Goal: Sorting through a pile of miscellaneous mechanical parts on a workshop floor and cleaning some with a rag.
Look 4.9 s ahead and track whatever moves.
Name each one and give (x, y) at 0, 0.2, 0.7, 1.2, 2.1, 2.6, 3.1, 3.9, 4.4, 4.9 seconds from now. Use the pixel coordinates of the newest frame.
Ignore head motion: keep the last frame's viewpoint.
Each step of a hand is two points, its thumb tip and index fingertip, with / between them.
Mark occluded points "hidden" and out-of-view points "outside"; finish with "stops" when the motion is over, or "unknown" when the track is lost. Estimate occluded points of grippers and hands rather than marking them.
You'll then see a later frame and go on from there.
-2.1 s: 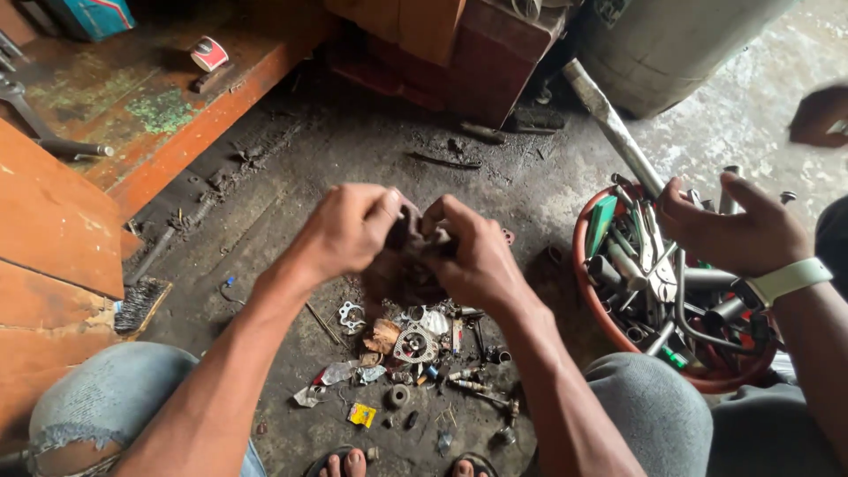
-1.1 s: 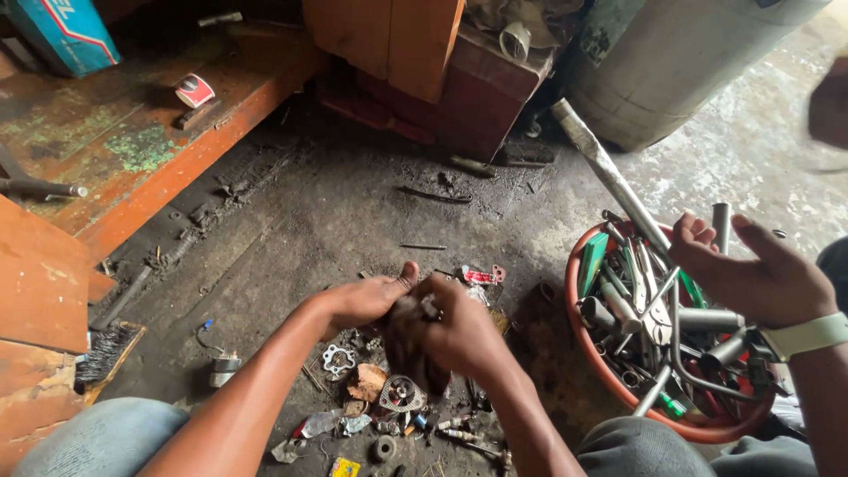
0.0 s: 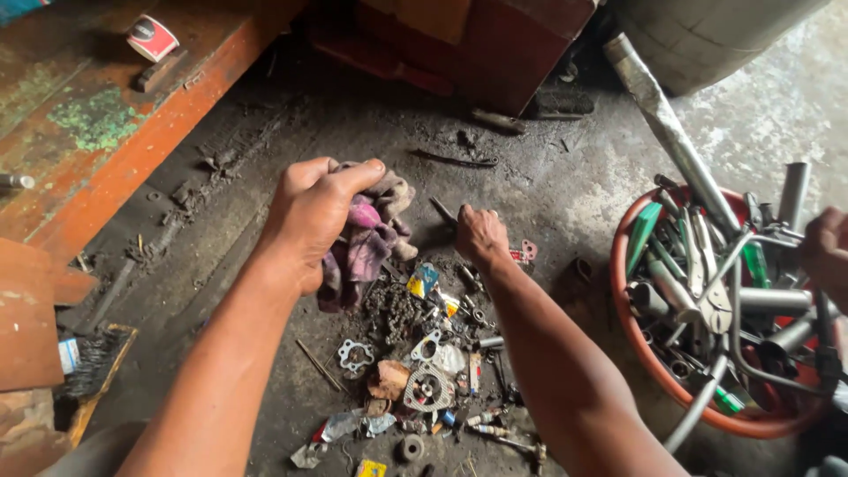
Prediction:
stained purple rag: (364, 238) (347, 265) (386, 282) (296, 412) (419, 404) (347, 360) (410, 302) (215, 336) (312, 344) (363, 389)
short steel tube: (492, 342) (492, 342) (492, 342) (492, 342) (492, 342) (492, 342) (492, 342) (492, 342) (471, 341) (445, 339)
left hand: (377, 168)/(368, 187) (365, 192)/(344, 219) (403, 261)/(382, 205) (322, 377)/(354, 349) (418, 389)/(415, 359) (392, 272)/(394, 274) (242, 219)/(274, 229) (307, 372)/(358, 326) (226, 320)/(283, 289) (340, 353)/(368, 361)
right hand: (458, 232)/(466, 222) (467, 239)/(471, 236) (444, 233)/(464, 247) (498, 407)/(514, 408) (461, 422)/(452, 359) (483, 369)/(485, 317) (508, 324)/(496, 311) (518, 365)/(513, 348) (494, 353)/(495, 345) (454, 349)/(459, 346)

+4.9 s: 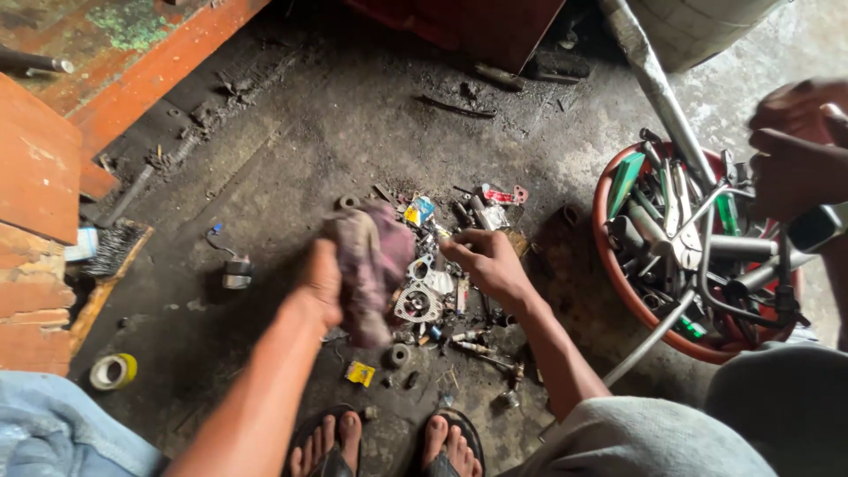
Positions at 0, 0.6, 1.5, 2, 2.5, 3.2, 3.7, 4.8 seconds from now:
stained purple rag: (371, 265) (406, 275) (417, 251) (410, 269) (421, 259) (397, 253) stops
short steel tube: (443, 236) (434, 238) (419, 243) hidden hidden (421, 239) (430, 245) (430, 237)
left hand: (354, 232)/(376, 242) (406, 246)/(423, 247) (404, 254)/(416, 236) (390, 275)/(408, 264) (413, 271)/(429, 243) (395, 229)/(407, 219) (399, 240)/(410, 227) (399, 241)/(405, 224)
right hand: (450, 240)/(454, 246) (443, 282)/(434, 276) (471, 250)/(467, 228) (437, 254)/(436, 226) (465, 256)/(472, 245) (438, 270)/(437, 239) (458, 245)/(450, 231) (449, 248)/(447, 242)

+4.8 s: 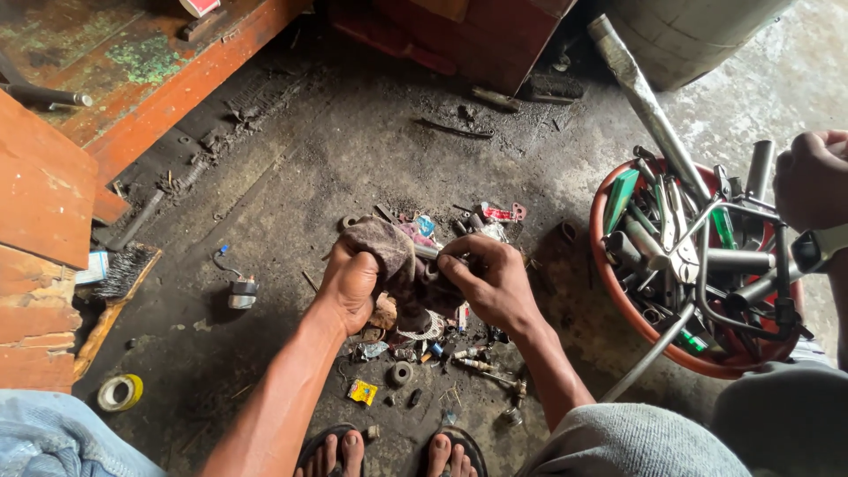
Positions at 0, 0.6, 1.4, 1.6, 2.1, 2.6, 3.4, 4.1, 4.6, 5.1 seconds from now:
stained purple rag: (395, 265) (390, 265) (395, 270) (393, 270) (400, 278) (398, 277) (409, 291) (395, 292) (387, 279) (385, 255)
short steel tube: (425, 252) (424, 251) (419, 252) (417, 259) (423, 281) (417, 292) (412, 278) (407, 266) (388, 243) (472, 271)
left hand: (397, 257)/(402, 240) (388, 263)/(400, 245) (386, 260)/(403, 250) (377, 269)/(393, 260) (383, 270)/(401, 268) (383, 280)/(398, 278) (397, 281)/(413, 268) (375, 266)/(390, 247) (361, 224)/(389, 226) (366, 220)/(386, 217)
right hand: (446, 263)/(444, 257) (433, 269)/(429, 257) (431, 263)/(425, 254) (430, 269)/(426, 256) (434, 289)/(439, 290) (433, 302)/(427, 301) (434, 283)/(441, 285) (433, 279)/(427, 281) (469, 264)/(447, 253) (493, 270)/(469, 264)

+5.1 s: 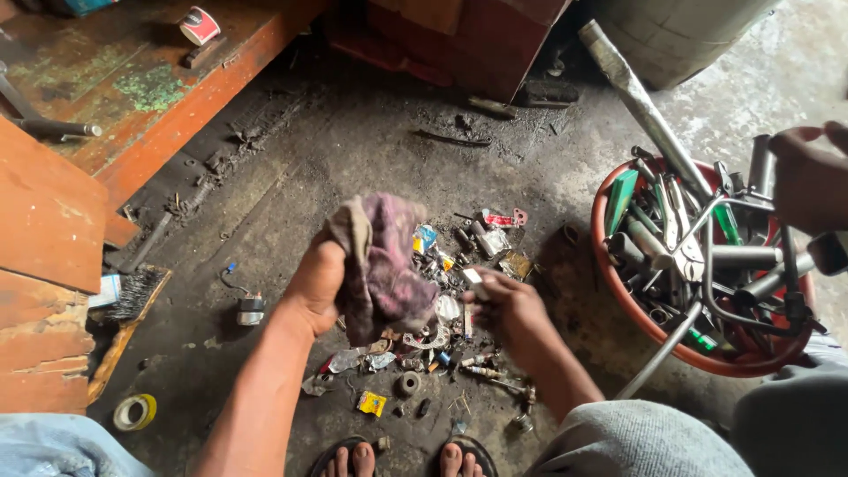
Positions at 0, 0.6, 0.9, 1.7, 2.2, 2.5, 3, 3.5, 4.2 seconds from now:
stained purple rag: (384, 265) (398, 245) (398, 268) (370, 254) (351, 232) (316, 218) (325, 237) (322, 232) (272, 190)
left hand: (364, 231)/(384, 228) (383, 259)/(393, 261) (396, 252)/(407, 255) (334, 205)/(369, 205) (322, 200)/(347, 196) (301, 192)/(330, 190) (296, 208)/(318, 203) (292, 196)/(313, 189) (280, 149)/(296, 175)
right hand: (492, 276)/(469, 271) (494, 252)/(475, 242) (432, 254)/(404, 249) (514, 295)/(515, 284) (489, 313)/(507, 325) (508, 315)/(516, 312) (476, 278)/(484, 281) (477, 288)/(466, 283) (461, 292)/(456, 291)

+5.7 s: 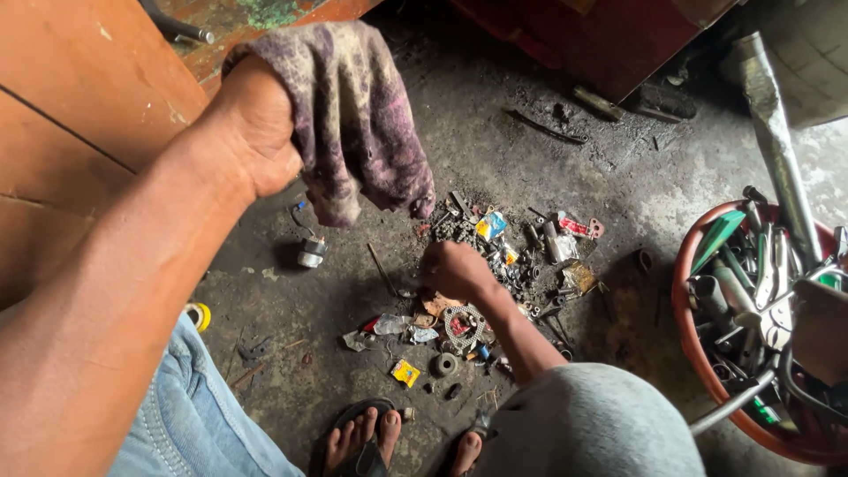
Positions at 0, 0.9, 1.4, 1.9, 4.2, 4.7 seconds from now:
stained purple rag: (347, 113) (353, 111) (374, 116) (399, 136) hidden (370, 93)
metal timing chain: (457, 231) (457, 231) (457, 231) (457, 231) (457, 231) (470, 257)
flower-shaped metal gasket: hidden hidden (526, 328) (547, 346) stops
left hand: (389, 339)/(401, 335) (354, 253)/(349, 256) (392, 420)/(370, 410) (392, 420)/(369, 412) unknown
right hand: (428, 273)/(428, 273) (494, 324)/(494, 311) (539, 328)/(542, 309) (578, 383)/(572, 362) (436, 283)/(443, 250) (466, 288)/(480, 286)

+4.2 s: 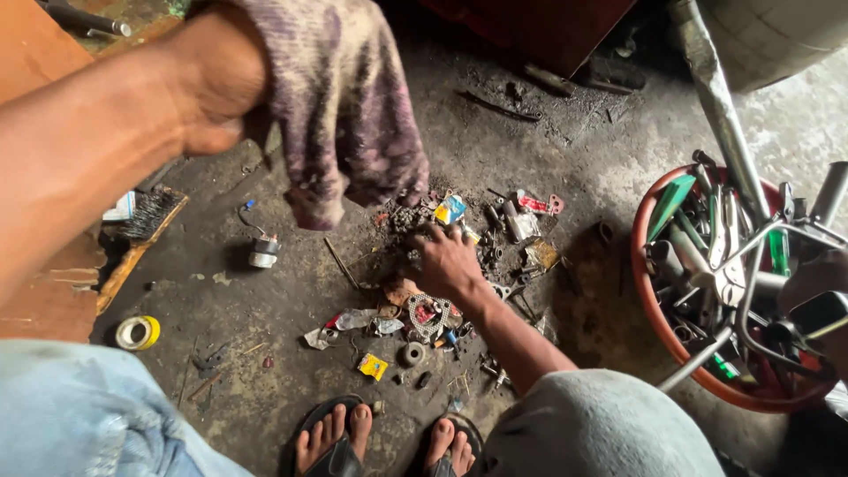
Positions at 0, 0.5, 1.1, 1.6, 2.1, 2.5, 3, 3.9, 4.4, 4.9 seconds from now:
stained purple rag: hidden (315, 80) (346, 19) (392, 65) (499, 192) (495, 309) (497, 280) (504, 293) (474, 267) (465, 255)
metal timing chain: (408, 225) (434, 242) (476, 257) (512, 272) (562, 243) (486, 245) (473, 246) (463, 243) (452, 223) (440, 218)
right hand: (402, 273)/(407, 239) (434, 275)/(447, 272) (516, 195)/(516, 168) (546, 288)/(537, 249) (652, 229)/(669, 183) (577, 235)/(565, 193) (556, 226)/(543, 191) (560, 221)/(532, 201) (546, 219)/(519, 203) (545, 212)/(520, 199)

